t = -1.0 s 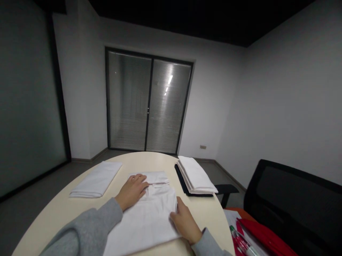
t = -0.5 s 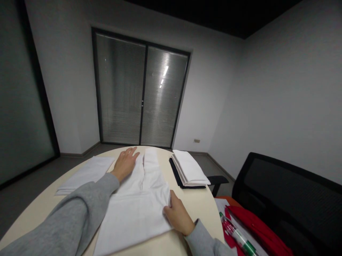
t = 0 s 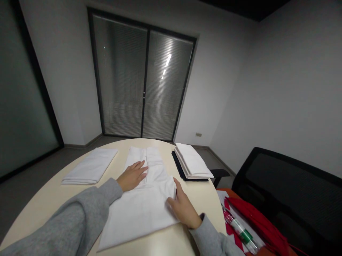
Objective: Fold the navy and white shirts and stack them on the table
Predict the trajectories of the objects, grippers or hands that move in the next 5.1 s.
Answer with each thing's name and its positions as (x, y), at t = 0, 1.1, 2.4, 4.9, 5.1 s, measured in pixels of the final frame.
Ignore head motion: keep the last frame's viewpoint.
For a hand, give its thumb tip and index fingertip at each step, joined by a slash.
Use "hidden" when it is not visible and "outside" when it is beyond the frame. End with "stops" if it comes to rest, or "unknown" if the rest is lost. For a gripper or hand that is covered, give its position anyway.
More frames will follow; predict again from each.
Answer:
white long-sleeved collared shirt: (143, 196) (146, 216) (133, 201) (141, 206) (142, 200)
left hand: (145, 174)/(147, 169) (141, 216)/(150, 191) (107, 153)/(109, 152) (145, 167)/(145, 156) (131, 170)/(134, 165)
right hand: (170, 201)/(169, 180) outside (147, 175)/(148, 173) (145, 190)/(148, 168) (155, 203)/(156, 176)

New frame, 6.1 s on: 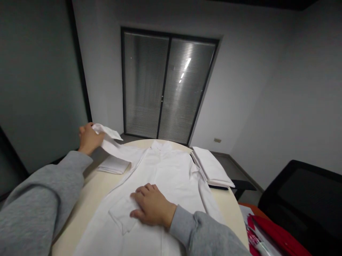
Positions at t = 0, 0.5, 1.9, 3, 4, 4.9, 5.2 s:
white long-sleeved collared shirt: (162, 194) (161, 190) (158, 189) (162, 185) (163, 187) (164, 190) (164, 190)
right hand: (130, 216)/(132, 195) (208, 139)/(204, 137) (163, 181)/(163, 171) (211, 164)/(212, 167) (216, 160)/(214, 157) (209, 154)/(212, 152) (215, 145)/(219, 144)

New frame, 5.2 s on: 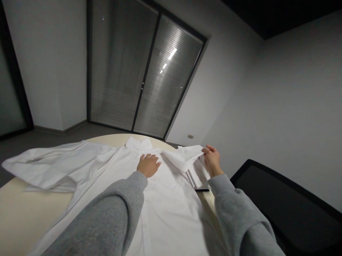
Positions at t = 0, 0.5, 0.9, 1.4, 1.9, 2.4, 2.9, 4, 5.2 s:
white long-sleeved collared shirt: (144, 199) (144, 197) (142, 195) (141, 207) (139, 221) (138, 224) (140, 227) (128, 219) (128, 216)
left hand: (159, 162)/(159, 159) (158, 164)/(159, 160) (152, 142)/(156, 146) (148, 185)/(147, 175) (122, 196)/(143, 169) (124, 198)/(127, 177) (113, 220)/(135, 192) (33, 163)/(7, 157) (38, 117)/(40, 111)
right hand: (203, 147)/(206, 146) (214, 135)/(213, 128) (177, 153)/(165, 152) (127, 248)/(116, 223) (146, 213)/(147, 191) (143, 216)/(149, 179) (138, 234)/(129, 223) outside/(102, 249) outside

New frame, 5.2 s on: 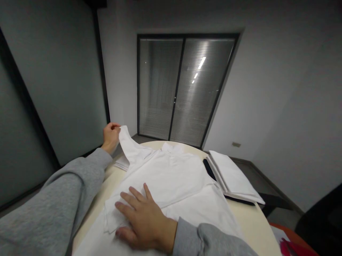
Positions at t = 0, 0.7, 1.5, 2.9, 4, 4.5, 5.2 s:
white long-sleeved collared shirt: (163, 199) (172, 196) (165, 199) (165, 205) (165, 204) (167, 198) (169, 192)
left hand: (121, 129)/(121, 126) (157, 186)/(169, 180) (136, 163)/(140, 156) (132, 168)/(139, 160) (151, 151)/(153, 146) (151, 156)/(151, 150) (170, 146)/(168, 143)
right hand: (117, 237)/(117, 205) (213, 193)/(200, 173) (200, 206)/(185, 198) (206, 197)/(199, 183) (213, 229)/(210, 223) (220, 216)/(215, 215) (177, 155)/(178, 153)

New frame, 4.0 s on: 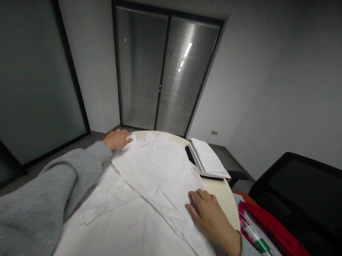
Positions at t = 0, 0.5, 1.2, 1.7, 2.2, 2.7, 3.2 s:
white long-sleeved collared shirt: (148, 191) (150, 184) (153, 179) (153, 176) stops
left hand: (133, 141)/(135, 136) (133, 146)/(134, 141) (154, 136)/(152, 133) (151, 138)/(149, 133) (147, 139)/(149, 137) (153, 140)/(152, 139) (157, 141)/(158, 136)
right hand: (189, 205)/(188, 200) (196, 193)/(192, 193) (160, 144)/(161, 142) (162, 140)/(163, 138) (170, 141)/(168, 139) (161, 139)/(160, 136) (162, 142)/(164, 138)

